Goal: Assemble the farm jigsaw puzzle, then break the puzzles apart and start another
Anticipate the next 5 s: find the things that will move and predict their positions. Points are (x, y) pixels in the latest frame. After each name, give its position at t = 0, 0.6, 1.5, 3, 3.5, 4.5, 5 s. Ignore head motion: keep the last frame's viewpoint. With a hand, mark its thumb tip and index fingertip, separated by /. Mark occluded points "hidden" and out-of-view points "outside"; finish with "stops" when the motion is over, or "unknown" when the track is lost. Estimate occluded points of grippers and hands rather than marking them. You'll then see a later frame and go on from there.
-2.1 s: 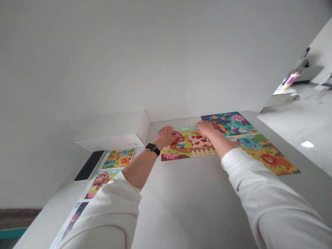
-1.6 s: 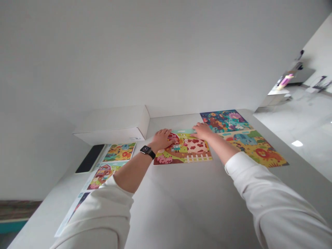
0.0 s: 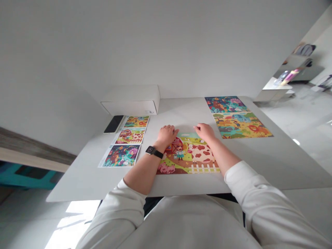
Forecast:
farm jigsaw puzzle: (187, 154) (186, 153) (187, 153) (188, 140) (185, 140) stops
left hand: (177, 130)/(174, 132) (178, 131)/(174, 133) (178, 130)/(174, 132) (175, 124)/(177, 125) (180, 153)/(181, 137) (176, 142)/(182, 135) (178, 145)/(184, 137)
right hand: (194, 127)/(196, 132) (193, 128)/(196, 133) (192, 128)/(195, 132) (194, 105)/(201, 112) (189, 129)/(187, 129) (187, 149)/(186, 138) (185, 147)/(182, 136)

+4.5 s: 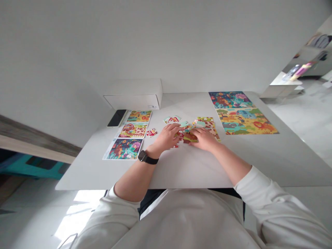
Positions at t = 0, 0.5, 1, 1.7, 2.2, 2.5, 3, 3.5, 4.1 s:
left hand: (179, 137)/(184, 130) (181, 140)/(186, 132) (180, 136)/(183, 135) (174, 132)/(176, 127) (155, 135)/(157, 128) (155, 132)/(158, 126) (173, 132)/(175, 127) (181, 138)/(182, 130) (173, 131)/(173, 125)
right hand: (190, 144)/(188, 133) (188, 142)/(185, 132) (194, 136)/(188, 132) (202, 127)/(199, 122) (210, 137)/(213, 132) (211, 139)/(212, 133) (210, 128)/(213, 128) (208, 125)/(207, 123) (209, 125)/(208, 121)

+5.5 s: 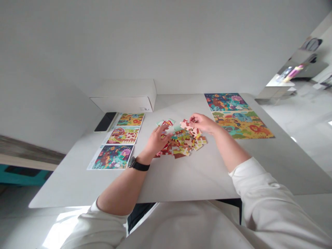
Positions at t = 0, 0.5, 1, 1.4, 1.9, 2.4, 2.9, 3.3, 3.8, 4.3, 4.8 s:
farm jigsaw puzzle: (181, 140) (180, 140) (179, 141) (178, 141) (180, 142) (178, 143) (179, 144) (177, 145) (181, 144) (183, 145) (180, 141)
left hand: (171, 134)/(170, 127) (166, 133)/(166, 129) (163, 127)/(159, 121) (163, 126)/(160, 122) (176, 141)/(177, 131) (176, 142)/(181, 130) (172, 137)/(176, 128) (167, 132)/(170, 131) (179, 148)/(180, 141) (178, 150)/(180, 142) (176, 134)/(179, 136)
right hand: (186, 126)/(189, 124) (197, 122)/(196, 120) (198, 128)/(197, 123) (194, 122)/(193, 120) (189, 133)/(186, 129) (185, 138)/(182, 132) (192, 133)/(191, 130) (186, 146)/(179, 138) (188, 138)/(185, 138) (187, 137)/(184, 133) (185, 137)/(184, 138)

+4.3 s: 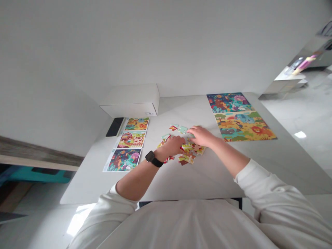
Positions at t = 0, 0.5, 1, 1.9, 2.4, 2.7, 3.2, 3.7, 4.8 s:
left hand: (182, 152)/(184, 145) (180, 138)/(182, 139) (179, 138)/(181, 138) (172, 156)/(168, 142) (186, 166)/(182, 144) (181, 153)/(181, 140) (184, 135)/(185, 130) (178, 159)/(177, 139) (184, 160)/(180, 139)
right hand: (190, 140)/(187, 135) (188, 141)/(187, 141) (187, 139)/(187, 139) (197, 150)/(197, 137) (196, 136)/(194, 128) (189, 135)/(187, 130) (203, 139)/(195, 135) (192, 147)/(189, 137) (191, 158)/(191, 139)

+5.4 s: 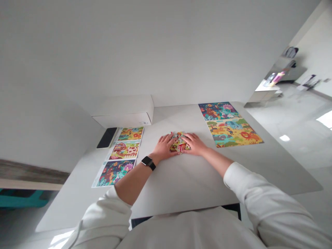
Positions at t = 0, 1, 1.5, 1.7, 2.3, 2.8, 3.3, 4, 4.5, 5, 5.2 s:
farm jigsaw puzzle: (179, 142) (173, 116) (174, 114) stops
yellow safari jigsaw puzzle: (233, 132) (233, 132) (233, 132) (233, 132) (233, 132) (233, 132) (233, 132) (228, 131) (191, 146) (184, 147) (186, 150)
left hand: (179, 153)/(177, 138) (170, 121)/(168, 112) (173, 120)/(168, 110) (172, 119)/(168, 110) (171, 115)/(169, 109) (171, 118)/(168, 109) (172, 123)/(169, 115) (195, 147)/(195, 137) (178, 136)/(175, 127) (165, 131)/(164, 132) (167, 131)/(164, 133)
right hand: (181, 152)/(180, 138) (178, 119)/(178, 112) (175, 120)/(178, 112) (176, 119)/(177, 112) (177, 117)/(178, 110) (181, 113)/(183, 110) (186, 122)/(186, 116) (242, 132)/(246, 131) (208, 147)/(211, 143) (194, 135)/(195, 131) (195, 137)/(194, 132)

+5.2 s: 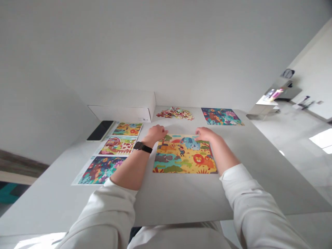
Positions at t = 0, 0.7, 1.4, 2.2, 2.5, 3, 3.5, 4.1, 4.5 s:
yellow safari jigsaw puzzle: (185, 153) (185, 160) (184, 161) (186, 166) stops
left hand: (166, 131)/(163, 133) (176, 136)/(169, 138) (181, 139)/(177, 142) (179, 132)/(179, 131) (174, 148)/(174, 138) (160, 182)/(159, 164) (151, 164)/(150, 161) (166, 177)/(161, 177) (171, 163)/(168, 159)
right hand: (195, 141)/(195, 135) (191, 140)/(196, 141) (191, 135)/(193, 137) (188, 136)/(188, 134) (189, 141)/(187, 137) (215, 170)/(214, 163) (219, 162)/(217, 161) (210, 161)/(210, 162) (210, 155)/(210, 152)

